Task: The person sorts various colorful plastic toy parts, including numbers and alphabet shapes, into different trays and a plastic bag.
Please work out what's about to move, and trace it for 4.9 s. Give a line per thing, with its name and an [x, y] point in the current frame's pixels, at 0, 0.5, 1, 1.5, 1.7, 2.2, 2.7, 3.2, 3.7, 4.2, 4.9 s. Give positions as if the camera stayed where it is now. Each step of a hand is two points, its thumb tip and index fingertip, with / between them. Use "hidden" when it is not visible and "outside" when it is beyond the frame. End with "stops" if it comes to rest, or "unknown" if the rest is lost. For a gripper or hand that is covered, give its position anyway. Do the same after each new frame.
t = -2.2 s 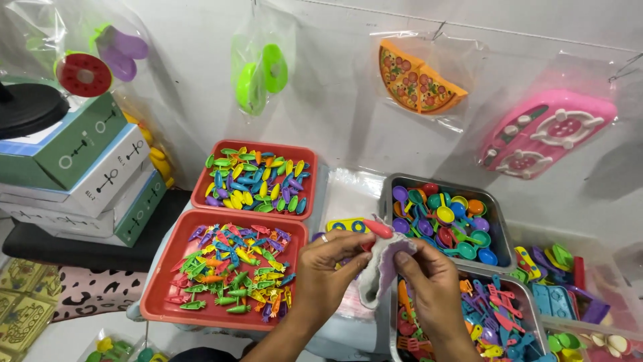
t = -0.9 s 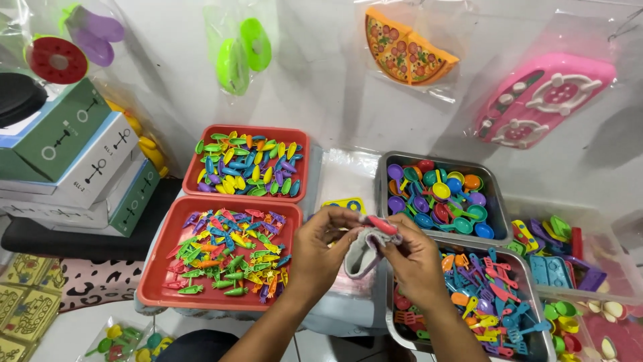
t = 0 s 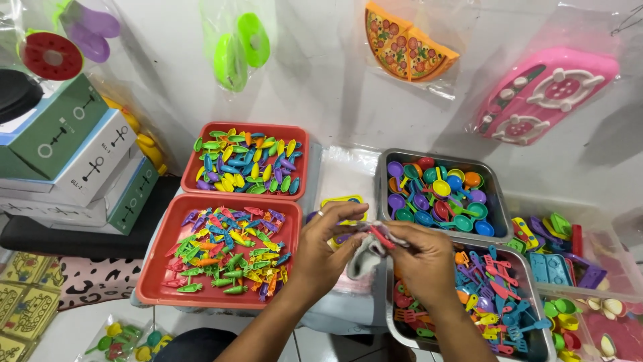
purple and grey cloth: [370, 251] [382, 256] [371, 248] [442, 220] [442, 221] [422, 226] [378, 285] [407, 222] [399, 229] [421, 213] [413, 217]
small red toy piece: [382, 237] [388, 232] [370, 214] [351, 229] [355, 226] [350, 220] [345, 214] stops
small green toy piece: hidden hidden hidden hidden hidden hidden hidden hidden hidden [227, 260] [373, 230]
left hand: [366, 237]/[368, 209] [373, 239]/[373, 220] [360, 224]/[363, 219] [343, 227]/[343, 224] [344, 224]/[344, 220] [369, 212]/[374, 181] [362, 276]/[360, 251] [194, 249]/[214, 230] [241, 253]/[243, 233] [239, 262]/[234, 257] [384, 242]/[369, 232]
right hand: [377, 240]/[375, 225] [385, 242]/[387, 232] [393, 238]/[390, 221] [469, 193]/[452, 195] [448, 203]/[453, 200] [416, 215]/[442, 217] [374, 282]/[369, 263] [410, 223]/[416, 207] [402, 230]/[405, 212] [429, 214]/[434, 192] [406, 219]/[410, 216]

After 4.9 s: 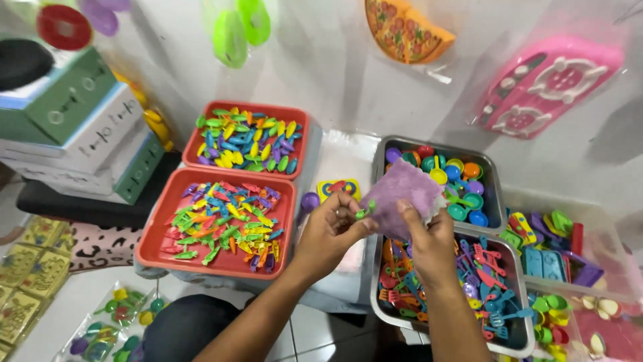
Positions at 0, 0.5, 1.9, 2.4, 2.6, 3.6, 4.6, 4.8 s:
purple and grey cloth: [404, 199] [383, 209] [383, 230] [385, 230] [384, 230] [372, 220] [375, 232] [373, 224]
small green toy piece: [365, 210] [363, 218] [365, 220] [369, 224] [369, 219] [368, 198] [380, 212] [373, 204]
left hand: [374, 222]/[361, 212] [366, 230]/[360, 227] [361, 227]/[361, 222] [368, 233]/[365, 224] [367, 237]/[362, 230] [355, 221]/[351, 210] [360, 225]/[365, 216] [352, 217]/[357, 210]
right hand: [397, 201]/[401, 198] [379, 227]/[379, 209] [380, 225]/[376, 211] [376, 228]/[374, 216] [378, 224]/[377, 206] [367, 224]/[374, 198] [369, 225]/[370, 206] [370, 221]/[368, 204]

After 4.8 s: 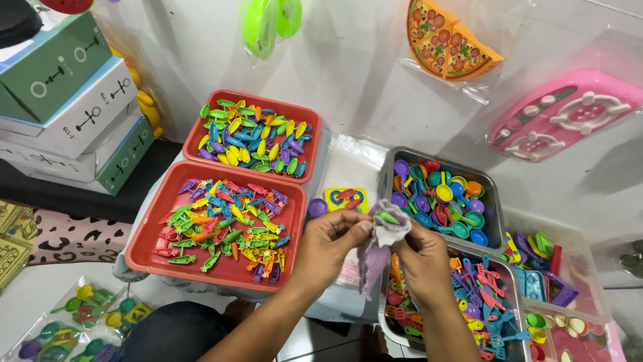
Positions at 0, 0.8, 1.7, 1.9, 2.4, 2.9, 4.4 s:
purple and grey cloth: [384, 236] [420, 224] [392, 219] [392, 176] [378, 163] [374, 164] [384, 162]
yellow toy stove: [346, 200] [346, 200] [346, 200] [346, 200] [346, 200] [346, 200] [340, 187]
left hand: [368, 229]/[373, 222] [365, 209]/[377, 176] [341, 223]/[340, 197] [332, 237]/[332, 185] [323, 235]/[325, 205] [324, 236]/[327, 208] [317, 225]/[322, 209]
right hand: [384, 234]/[381, 216] [438, 206]/[438, 209] [408, 211]/[405, 208] [400, 164]/[404, 165] [364, 191]/[363, 188] [375, 171]/[381, 164] [339, 222]/[337, 204]

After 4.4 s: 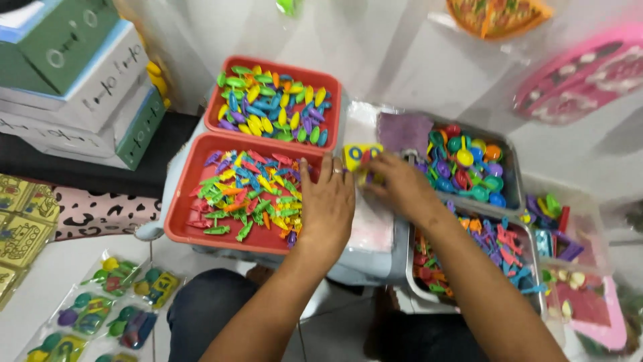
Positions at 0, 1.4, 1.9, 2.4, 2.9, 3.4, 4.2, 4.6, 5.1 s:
yellow toy stove: [363, 156] [367, 155] [367, 144] [368, 142] stops
clear plastic bag: [370, 216] [372, 212] [381, 193] [367, 182] [346, 199] [365, 201] [388, 159] [393, 159] [384, 150]
left hand: [346, 195]/[349, 179] [358, 194]/[364, 191] [371, 174]/[379, 172] [342, 138]/[355, 128] [318, 145]/[333, 141] [293, 121]/[360, 125] [374, 165]/[375, 142] [365, 157]/[359, 140] [348, 146]/[348, 142]
right hand: [364, 191]/[361, 173] [369, 179]/[369, 161] [368, 162]/[368, 151] [372, 159]/[369, 147] [428, 223]/[392, 163] [371, 231]/[370, 218] [399, 196]/[397, 179] [407, 188]/[397, 176] [421, 193]/[423, 177]

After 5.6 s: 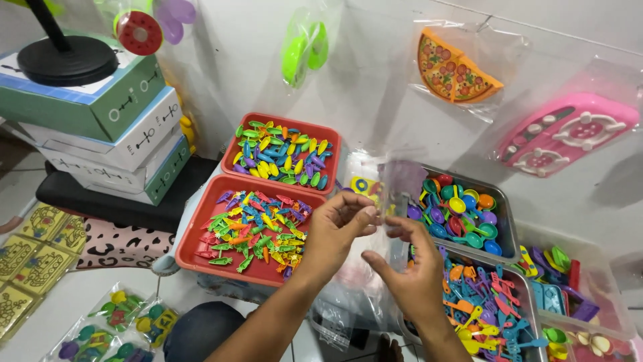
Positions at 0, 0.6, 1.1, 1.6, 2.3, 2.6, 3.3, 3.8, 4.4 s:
clear plastic bag: [394, 206] [383, 213] [388, 210] [327, 175] [307, 179] [315, 184] [325, 255] [328, 279] [353, 266]
clear plastic bag: hidden hidden hidden [483, 207] [442, 289] [414, 275] [474, 309] [518, 224] [640, 243]
left hand: [372, 210]/[368, 206] [376, 218]/[373, 214] [378, 224]/[375, 220] [328, 193]/[331, 192] [287, 187]/[299, 186] [298, 177]/[313, 156] [337, 257]/[335, 224] [335, 277]/[320, 267] [346, 268]/[354, 241]
right hand: [366, 253]/[387, 220] [387, 246]/[393, 221] [409, 239]/[408, 233] [521, 219]/[516, 215] [430, 259]/[425, 254] [407, 246]/[402, 240] [443, 268]/[442, 269] [542, 231]/[547, 229] outside

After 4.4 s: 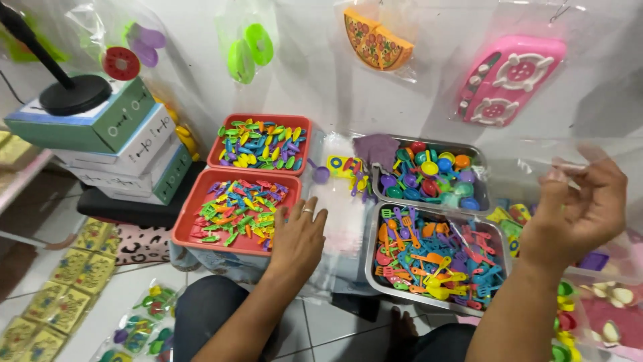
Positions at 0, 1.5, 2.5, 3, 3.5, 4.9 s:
yellow toy stove: [346, 166] [331, 168] [340, 167] [340, 163] [342, 161] [315, 176]
small purple toy pan: [320, 174] [340, 170] [353, 168] [355, 163] [358, 162] hidden
left hand: [317, 235]/[322, 211] [317, 248]/[321, 219] [320, 232]/[324, 214] [330, 215]/[331, 196] [333, 202]/[336, 189] [322, 202]/[319, 191]
right hand: [553, 169]/[560, 166] [337, 177]/[322, 162] [350, 181]/[338, 161] [347, 181]/[343, 162] [352, 180]/[347, 159] [334, 168]/[329, 160]

